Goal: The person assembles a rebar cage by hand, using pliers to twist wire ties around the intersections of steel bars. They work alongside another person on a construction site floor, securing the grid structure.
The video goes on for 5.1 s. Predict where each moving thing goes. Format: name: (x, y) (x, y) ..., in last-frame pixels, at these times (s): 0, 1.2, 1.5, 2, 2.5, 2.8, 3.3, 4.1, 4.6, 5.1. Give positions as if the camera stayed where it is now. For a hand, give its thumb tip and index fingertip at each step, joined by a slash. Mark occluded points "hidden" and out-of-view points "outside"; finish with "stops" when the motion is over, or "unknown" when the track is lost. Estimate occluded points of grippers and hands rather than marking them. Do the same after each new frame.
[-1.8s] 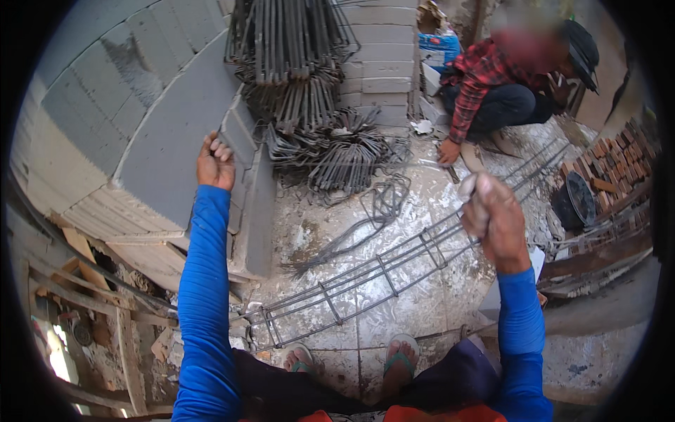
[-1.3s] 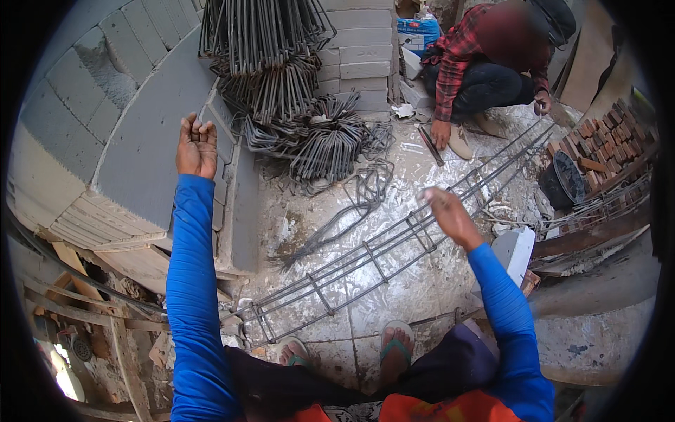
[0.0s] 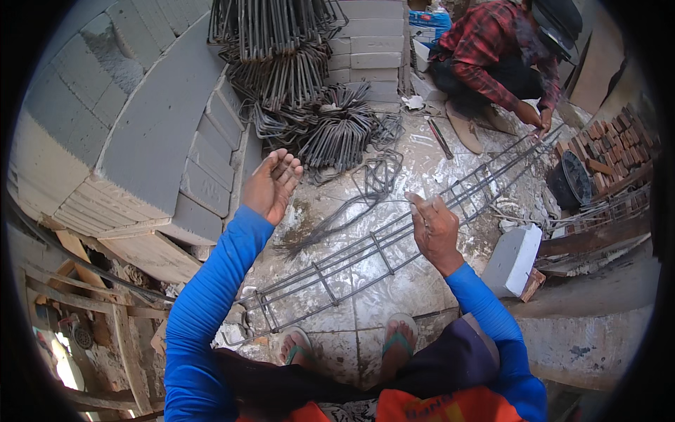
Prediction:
thin strand of tie wire: (343, 181) (329, 169) (339, 156) (297, 172) (297, 164) (347, 183) (319, 238) (367, 220) (376, 235) (361, 218)
left hand: (275, 152)/(284, 151) (221, 97)/(228, 98) (222, 112)/(227, 114) (233, 94)/(243, 95) (242, 90)/(254, 101) (315, 137)/(328, 159) (290, 203)/(300, 216) (364, 204)/(363, 220) (375, 211)/(372, 224) (324, 256)/(325, 243)
right hand: (415, 209)/(410, 193) (431, 233)/(426, 239) (451, 192)/(441, 202) (398, 277)/(399, 286) (372, 255)/(371, 263) (387, 205)/(374, 212) (338, 229)/(328, 244) (361, 225)/(361, 232) (375, 221)/(385, 203) (363, 189)/(351, 201)

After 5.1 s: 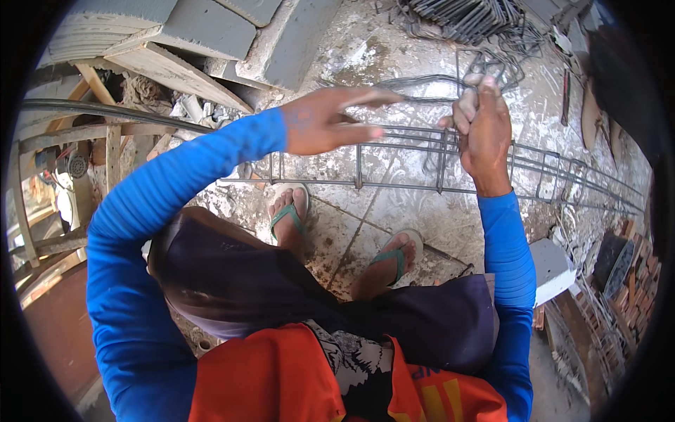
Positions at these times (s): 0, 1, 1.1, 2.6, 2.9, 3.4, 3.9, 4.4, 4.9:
long rebar cage: (441, 158) (441, 158) (441, 158) (468, 164) (471, 159) (459, 158) (435, 163) (521, 178) (521, 178)
thin strand of tie wire: (456, 114) (400, 177) (393, 179) (567, 196) (568, 195) (567, 196) (560, 187) (548, 172) (413, 177)
left hand: (381, 136)/(390, 114) (406, 197)/(406, 188) (400, 199)/(409, 173) (262, 148)/(268, 151) (260, 147)/(269, 151) (266, 147)/(276, 149) (273, 141)/(282, 152) (260, 140)/(259, 149) (372, 137)/(377, 124)
right hand: (482, 82)/(456, 83) (450, 120)/(411, 133) (450, 128)/(414, 138) (571, 186)/(571, 197) (574, 186)/(574, 196) (575, 183)/(579, 190) (585, 181)/(593, 190) (553, 138)/(554, 132) (460, 129)/(445, 119)

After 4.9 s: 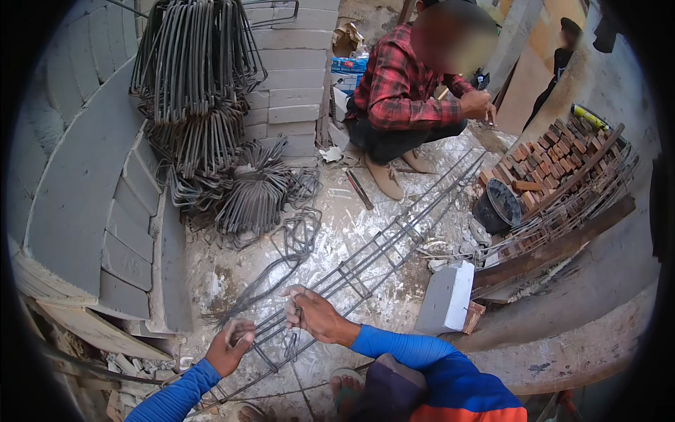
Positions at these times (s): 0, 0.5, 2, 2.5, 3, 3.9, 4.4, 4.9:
thin strand of tie wire: (292, 340) (273, 340) (291, 329) (276, 320) (270, 319) (240, 368) (219, 362) (195, 346)
left hand: (251, 335)/(250, 325) (275, 323)/(283, 319) (284, 332)/(295, 342) (267, 342)/(277, 341) (260, 337)/(263, 329) (252, 369)/(258, 374) (237, 362)/(240, 363) (210, 344)/(211, 346)
right hand: (294, 293)/(282, 295) (290, 290)/(281, 297) (317, 291)/(300, 295) (305, 290)/(295, 282) unknown

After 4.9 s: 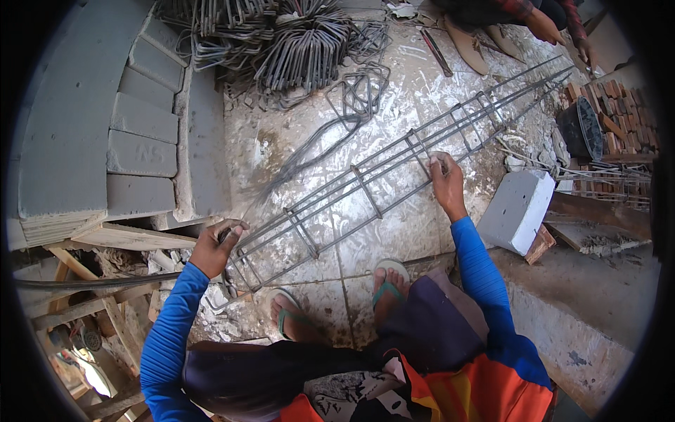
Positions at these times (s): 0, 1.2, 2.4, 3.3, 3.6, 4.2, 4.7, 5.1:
long rebar cage: (380, 181) (397, 175) (397, 174) (350, 202) (374, 191) (308, 251) (284, 253) (269, 261)
thin strand of tie wire: (225, 233) (203, 247) (175, 306) (243, 277) (230, 289) (207, 312) hidden hidden
left hand: (241, 230)/(245, 230) (215, 243)/(214, 247) (185, 299)/(187, 302) (242, 269)/(246, 270) (237, 268)/(242, 267) (205, 306)/(212, 304) (167, 323)/(173, 322) (169, 325)/(174, 325)
right hand: (436, 158)/(434, 157) (497, 109)/(499, 111) (497, 117)/(510, 102) (433, 145)/(436, 144) (428, 144)/(427, 153) (402, 178)/(408, 192) (300, 238)/(304, 248) (303, 236)/(307, 247)

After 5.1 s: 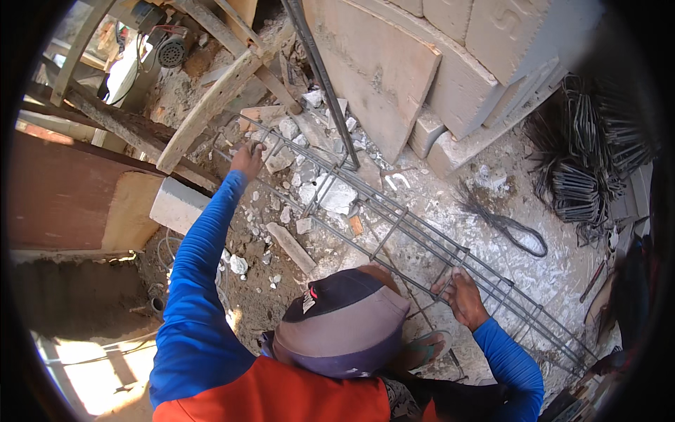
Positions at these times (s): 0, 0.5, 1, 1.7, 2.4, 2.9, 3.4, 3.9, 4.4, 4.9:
long rebar cage: (417, 243) (437, 271) (468, 261) (424, 216) (467, 254) (458, 263) (471, 262) (511, 276) (512, 272) (537, 301)
left hand: (258, 144)/(259, 148) (226, 133)/(230, 134) (170, 80)/(174, 77) (197, 81)/(192, 79) (165, 115)/(166, 113) (250, 170)/(254, 167) (253, 174)/(260, 170) (261, 161)/(268, 161) (259, 160)/(266, 161) (260, 168)/(267, 170)
right hand: (458, 268)/(448, 274) (492, 298)/(476, 306) (409, 212)/(392, 223) (421, 210)/(410, 215) (443, 260)/(441, 246) (505, 280)/(507, 272) (523, 286)/(530, 275) (523, 290)/(531, 279) (518, 296)/(526, 283) (510, 303)/(521, 288)

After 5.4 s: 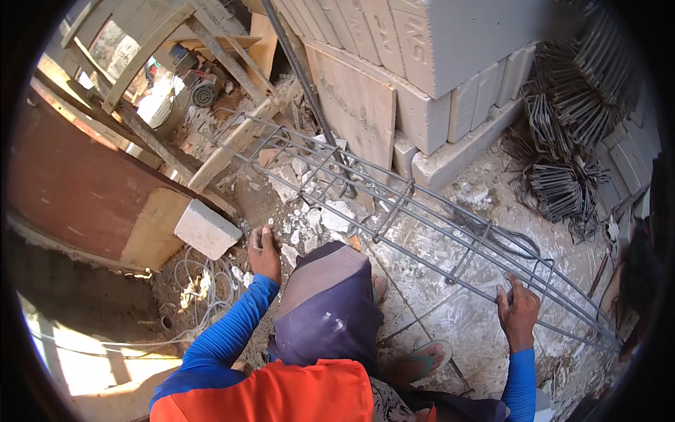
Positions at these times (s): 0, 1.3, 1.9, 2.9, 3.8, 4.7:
long rebar cage: (448, 237) (479, 270) (503, 276) (500, 284) stops
thin strand of tie wire: (262, 238) (374, 200) (456, 291) (494, 329) stops
left hand: (263, 227)/(270, 227) (387, 198)/(385, 207) (474, 302)/(467, 304) (501, 329)/(504, 324) (512, 331)/(510, 327) (510, 329)/(507, 328)
right hand: (500, 290)/(507, 275) (533, 291)/(529, 304) (547, 303)/(536, 299) (526, 326)/(534, 317) (518, 349)/(519, 343) (527, 323)/(533, 310)

